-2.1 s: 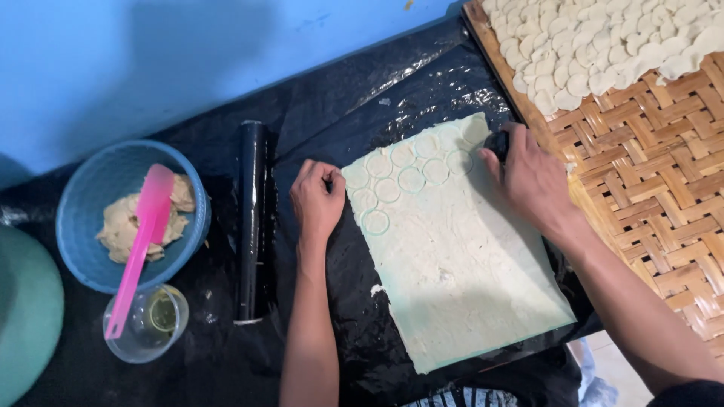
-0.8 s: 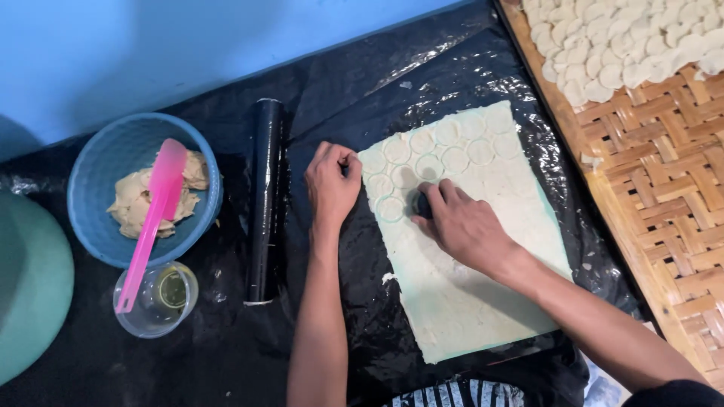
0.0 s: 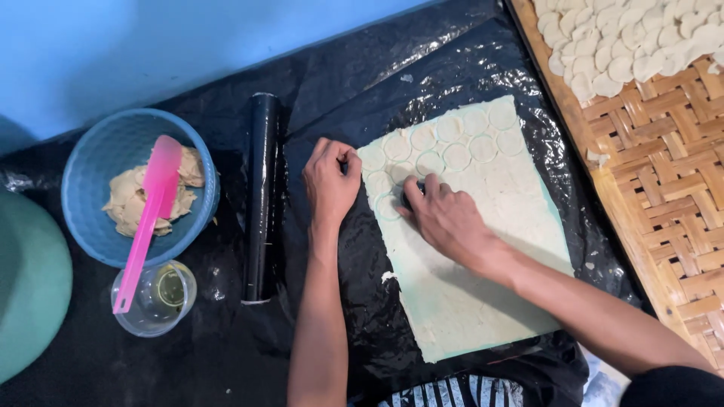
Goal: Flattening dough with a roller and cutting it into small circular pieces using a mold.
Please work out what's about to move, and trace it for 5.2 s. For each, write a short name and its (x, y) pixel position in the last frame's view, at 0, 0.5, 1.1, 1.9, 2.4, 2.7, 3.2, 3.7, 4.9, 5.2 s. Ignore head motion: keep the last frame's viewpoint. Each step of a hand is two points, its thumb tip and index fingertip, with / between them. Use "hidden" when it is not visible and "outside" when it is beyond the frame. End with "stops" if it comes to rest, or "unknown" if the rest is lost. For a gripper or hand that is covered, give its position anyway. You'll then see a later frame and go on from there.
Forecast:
small black round mold: (409, 194) (447, 190) (435, 184) (468, 171) (457, 166) (454, 168) (493, 165) (480, 158) (505, 152) (505, 150)
left hand: (352, 151)/(349, 154) (351, 151)/(348, 155) (350, 150)/(347, 155) (341, 145)/(342, 149) stops
right hand: (402, 203)/(420, 180) (435, 198)/(456, 175) (424, 199)/(441, 176) (454, 183)/(476, 158) (445, 176)/(466, 158) (442, 179)/(464, 163) (481, 176)/(506, 147) (466, 168)/(498, 159) (493, 157)/(528, 150) (491, 157)/(521, 151)

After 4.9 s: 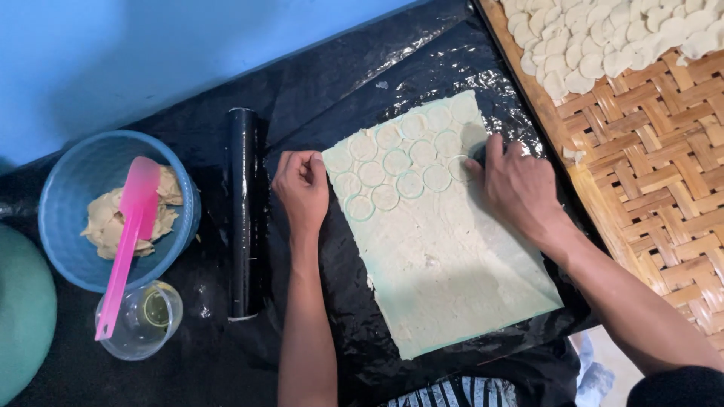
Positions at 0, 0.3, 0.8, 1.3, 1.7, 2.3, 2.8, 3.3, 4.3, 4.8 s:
small black round mold: (481, 156) (481, 154) (487, 112) (480, 107) (459, 125) (363, 218) (360, 213) (373, 245) (383, 228) (386, 203)
green board with flattened dough sheet: (439, 226) (439, 227) (442, 234) (441, 227) (439, 215) (439, 210) stops
left hand: (318, 156)/(318, 162) (318, 157)/(317, 163) (317, 157)/(317, 163) (321, 147)/(321, 148) (319, 140)/(319, 144) stops
right hand: (470, 162)/(503, 153) (467, 162)/(496, 154) (484, 101)/(495, 107) (485, 88)/(493, 108) (439, 128)/(469, 110) (353, 235)/(368, 203) (354, 227)/(371, 199) (366, 261)/(381, 230) (370, 250)/(392, 225) (377, 222)/(393, 196)

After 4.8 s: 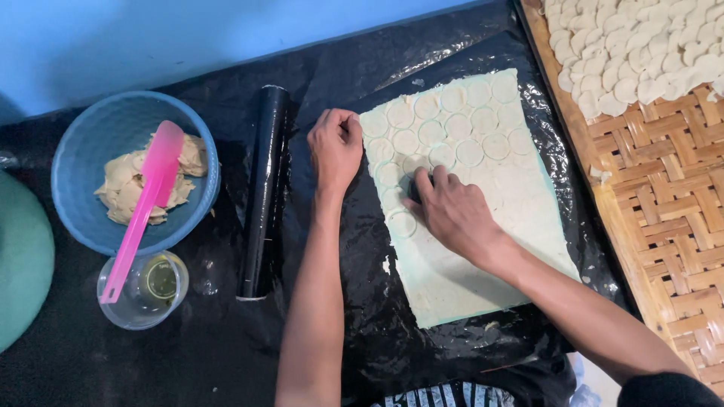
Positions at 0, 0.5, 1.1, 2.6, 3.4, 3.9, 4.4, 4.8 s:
small black round mold: (415, 187) (415, 184) (415, 188) (423, 211) (443, 177) (445, 178) (444, 176) (466, 206)
right hand: (405, 204)/(423, 180) (408, 195)/(431, 179) (406, 199)/(427, 181) (413, 229)/(436, 205) (431, 190)/(453, 170) (435, 191)/(451, 173) (432, 183)/(453, 168) (455, 219)/(473, 193)

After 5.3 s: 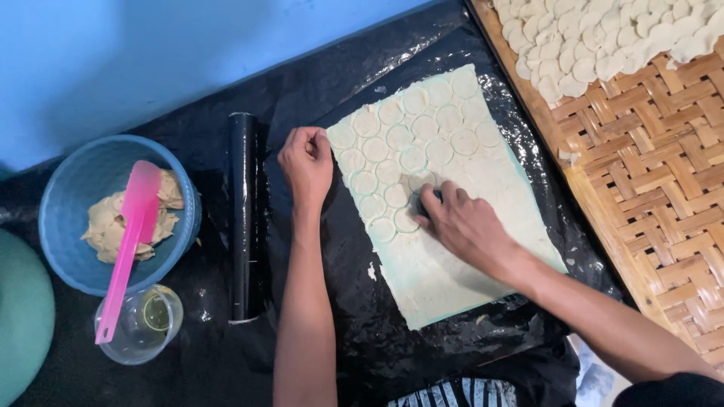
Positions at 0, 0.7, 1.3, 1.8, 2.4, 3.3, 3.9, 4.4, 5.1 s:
small black round mold: (424, 202) (424, 200) (445, 174) (441, 169) (439, 167) (449, 193) (449, 192) (471, 161) (467, 161)
right hand: (419, 213)/(442, 188) (413, 220)/(431, 197) (435, 188)/(459, 166) (433, 176)/(458, 164) (427, 176)/(456, 163) (444, 203)/(468, 185) (438, 200)/(466, 188) (459, 172)/(481, 150) (455, 168)/(477, 155)

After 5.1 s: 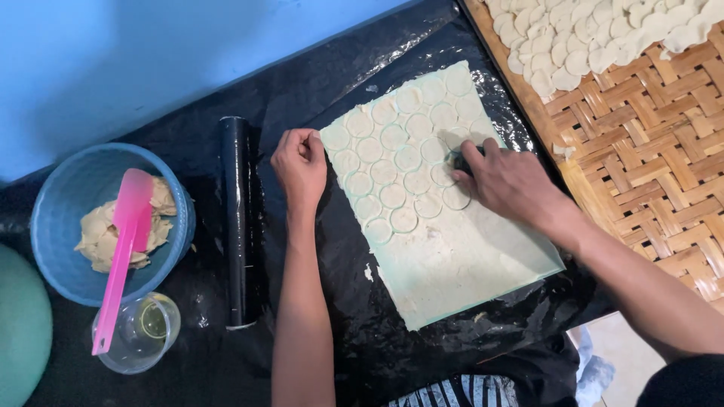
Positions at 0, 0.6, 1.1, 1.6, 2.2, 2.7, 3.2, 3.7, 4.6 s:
small black round mold: (464, 161) (489, 186) (479, 184) (514, 155) (493, 144) (529, 175) (510, 291) (420, 221) (379, 215)
green board with flattened dough sheet: (439, 197) (439, 201) (438, 197) (439, 196) (439, 191) (440, 195) (439, 191) (427, 156) (417, 154)
left hand: (314, 133)/(312, 140) (316, 133)/(316, 139) (314, 132)/(313, 137) (314, 132)/(314, 136) (313, 130)/(313, 134) (315, 131)/(314, 137) (310, 127)/(312, 132) (293, 114)/(296, 118) (287, 120)/(288, 124)
right hand: (453, 168)/(474, 154) (480, 201)/(501, 173) (470, 195)/(490, 174) (502, 164)/(524, 146) (480, 151)/(514, 142) (513, 183)/(539, 175) (505, 302)/(511, 277) (410, 235)/(431, 207) (371, 226)/(388, 198)

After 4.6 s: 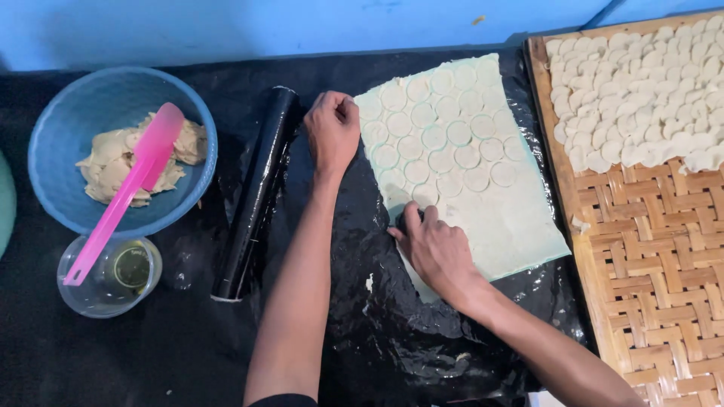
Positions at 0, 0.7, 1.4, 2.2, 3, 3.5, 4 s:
small black round mold: (405, 222) (431, 217) (452, 203) (454, 202) (486, 201) (483, 197) (515, 201)
right hand: (394, 229)/(419, 208) (417, 227)/(442, 210) (435, 215)/(449, 211) (440, 215)/(465, 202) (472, 213)/(496, 189) (469, 198)/(497, 197) (504, 208)/(527, 186)

